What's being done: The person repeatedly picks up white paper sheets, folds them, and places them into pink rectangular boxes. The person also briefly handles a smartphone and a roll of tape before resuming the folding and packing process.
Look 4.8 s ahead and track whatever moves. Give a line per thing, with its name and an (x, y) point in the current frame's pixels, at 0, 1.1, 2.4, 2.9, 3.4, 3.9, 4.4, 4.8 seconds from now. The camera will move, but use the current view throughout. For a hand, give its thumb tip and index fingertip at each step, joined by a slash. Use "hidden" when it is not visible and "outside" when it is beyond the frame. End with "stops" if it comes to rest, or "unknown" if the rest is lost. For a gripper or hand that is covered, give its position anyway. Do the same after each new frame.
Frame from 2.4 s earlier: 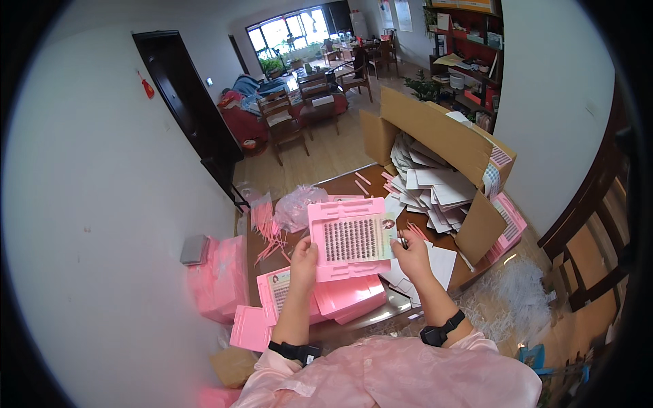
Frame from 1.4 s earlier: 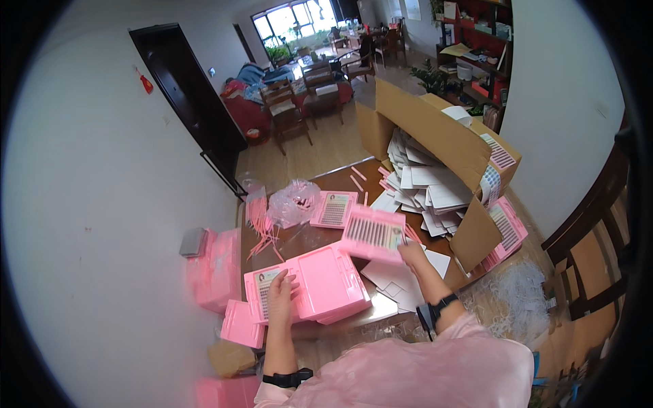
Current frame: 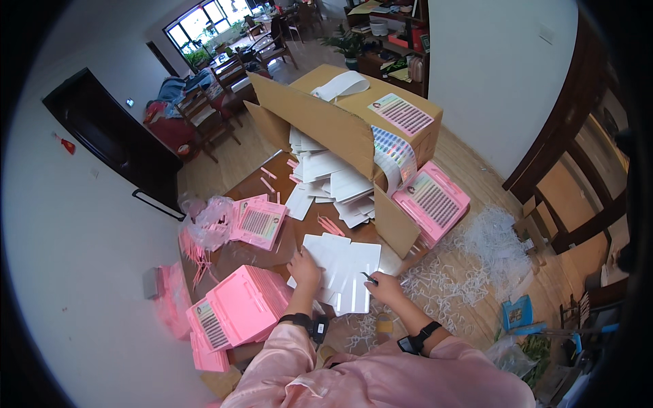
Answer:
eyelash card with white back: (324, 260) (264, 284) (203, 358) (213, 358) (219, 356) (233, 361) (237, 361) (225, 331)
dark metal tweezers: (369, 278) hidden hidden hidden hidden (251, 320) (259, 324) (263, 312)
left hand: (320, 267)/(303, 250) (257, 271)/(260, 267) (181, 326)/(216, 288) (189, 320)/(232, 285) (194, 317)/(237, 283) (213, 318)/(258, 287) (225, 320)/(267, 284) (197, 296)/(234, 264)
right hand: (366, 284)/(371, 280) (330, 246)/(331, 243) (250, 346)/(259, 341) (282, 360)/(293, 354) (265, 348)/(266, 341) (251, 325)/(262, 323) (254, 327)/(263, 324) (340, 351)/(346, 347)

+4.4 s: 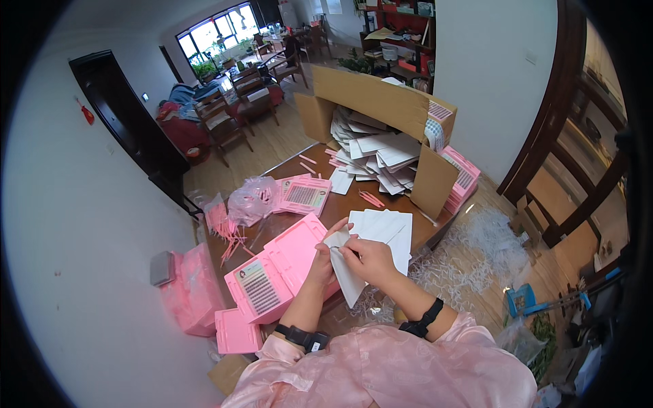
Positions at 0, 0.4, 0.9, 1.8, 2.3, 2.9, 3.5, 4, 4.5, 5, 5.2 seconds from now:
eyelash card with white back: (345, 268) (322, 251) (334, 263) (342, 268) (329, 264) (333, 257) (392, 239) (326, 229) (307, 258) stops
dark metal tweezers: (345, 250) (348, 238) (353, 222) (363, 226) (355, 248) (378, 252) (431, 244) (329, 192) (288, 231) (303, 237) (308, 238)
left hand: (314, 244)/(345, 219) (275, 229)/(309, 206) (285, 237)/(328, 211) (295, 241)/(336, 217) (283, 244)/(311, 217) (371, 283)/(361, 225) (293, 229)/(290, 227) (273, 242)/(265, 239) (314, 292)/(325, 288) (303, 289)/(303, 293) (288, 274)/(273, 274)
right hand: (342, 251)/(346, 253) (399, 295)/(403, 293) (356, 223)/(360, 225) (363, 227)/(368, 227) (374, 260)/(380, 259) (370, 256)/(370, 261) (421, 244)/(420, 242) (331, 196)/(327, 194) (294, 230)/(290, 230) (306, 232)/(300, 232) (311, 232)/(305, 230)

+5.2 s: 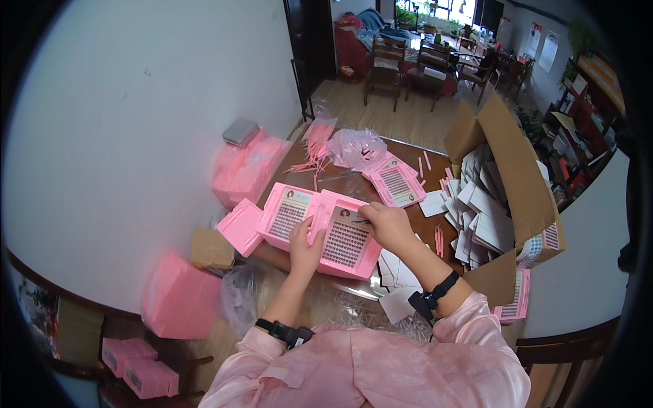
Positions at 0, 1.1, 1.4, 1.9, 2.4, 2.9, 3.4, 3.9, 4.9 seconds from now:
pink plastic eyelash tray: (346, 235) (385, 213) (373, 217) (403, 205) (408, 187) (408, 187) (408, 187) (408, 187) hidden
eyelash card with white back: (346, 237) (391, 215) (378, 215) (406, 208) (410, 188) (410, 188) (410, 188) (410, 188) hidden
dark metal tweezers: (361, 221) (415, 232) (404, 233) (412, 226) (424, 217) (457, 376) (462, 372) (488, 370) (542, 320)
left hand: (320, 230)/(310, 218) (342, 218)/(350, 224) (344, 206)/(348, 210) (354, 211)/(360, 207) (388, 304)/(389, 291) (414, 287)/(428, 254) (420, 270)/(425, 259) (423, 268)/(428, 264) (391, 274)/(368, 281)
right hand: (368, 220)/(365, 214) (409, 228)/(407, 230) (393, 237)/(396, 243) (397, 234)/(409, 227) (415, 224)/(424, 222) (456, 372)/(455, 376) (459, 370)/(458, 374) (485, 371)/(484, 372) (540, 321)/(539, 324)

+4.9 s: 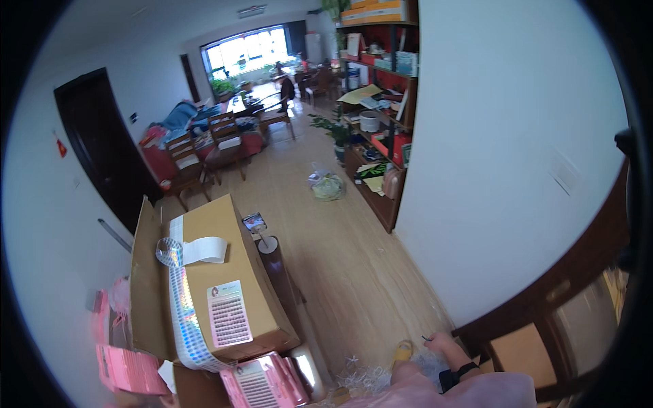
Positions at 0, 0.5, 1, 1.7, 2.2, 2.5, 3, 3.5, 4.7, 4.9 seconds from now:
dark metal tweezers: (426, 339) (382, 250) (379, 222) (321, 198) hidden hidden hidden hidden hidden hidden
smartphone: (254, 222) (254, 222) (254, 222) (254, 222) (254, 222) (252, 229) (258, 230) (248, 205) (268, 145) (267, 146)
left hand: (167, 387)/(157, 396) (221, 405)/(207, 405) (288, 235)/(281, 244) (264, 246)/(256, 256) (294, 252)/(284, 265) (276, 239)/(259, 250) (264, 245)/(259, 247) (258, 233)/(251, 233) (270, 192)/(268, 195) (275, 179)/(266, 183)
right hand: (421, 344)/(427, 344) (382, 255)/(382, 254) (382, 224)/(385, 226) (324, 199)/(325, 200) (268, 224)/(254, 222) (267, 229)/(244, 231) (270, 229)/(248, 236) (264, 210)/(241, 214) (271, 142)/(251, 161) (269, 142)/(251, 163)

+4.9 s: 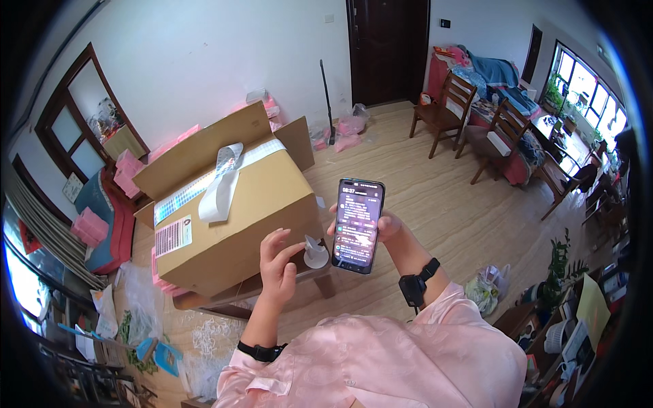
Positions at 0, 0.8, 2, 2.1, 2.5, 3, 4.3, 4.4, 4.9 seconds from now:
left hand: (295, 261)/(302, 246) (322, 265)/(326, 235) (323, 266)/(327, 233) (325, 269)/(331, 236) (335, 259)/(340, 225) (329, 266)/(336, 230) (331, 260)/(340, 227) (333, 264)/(341, 230) (327, 280)/(337, 246)

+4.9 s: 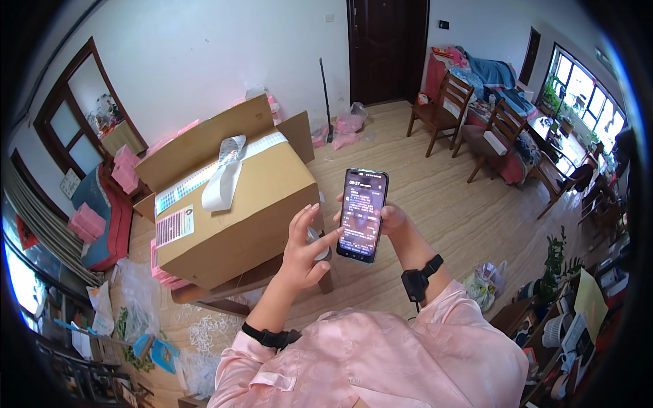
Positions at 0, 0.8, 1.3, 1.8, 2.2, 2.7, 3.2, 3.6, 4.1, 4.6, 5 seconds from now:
smartphone: (362, 215) (360, 214) (360, 207) (368, 202) (371, 201) (319, 252) (214, 342) (169, 346) (125, 300) (136, 254) (140, 226)
left hand: (332, 263)/(341, 231) (339, 253)/(344, 220) (340, 255)/(342, 223) (346, 255)/(347, 225) (353, 254)/(354, 226) (327, 293)/(282, 258) (221, 371)/(209, 359) (172, 403)/(176, 400) (114, 363)/(121, 364) (98, 286)/(104, 287) (117, 231)/(122, 233)
right hand: (384, 211)/(339, 198) (383, 210)/(337, 197) (377, 207)/(343, 188) (383, 202)/(352, 182) (387, 201)/(356, 180) (328, 261)/(306, 236) (208, 338)/(211, 338) (165, 342)/(172, 343) (123, 295)/(129, 302) (135, 249)/(139, 255) (141, 219)/(143, 226)

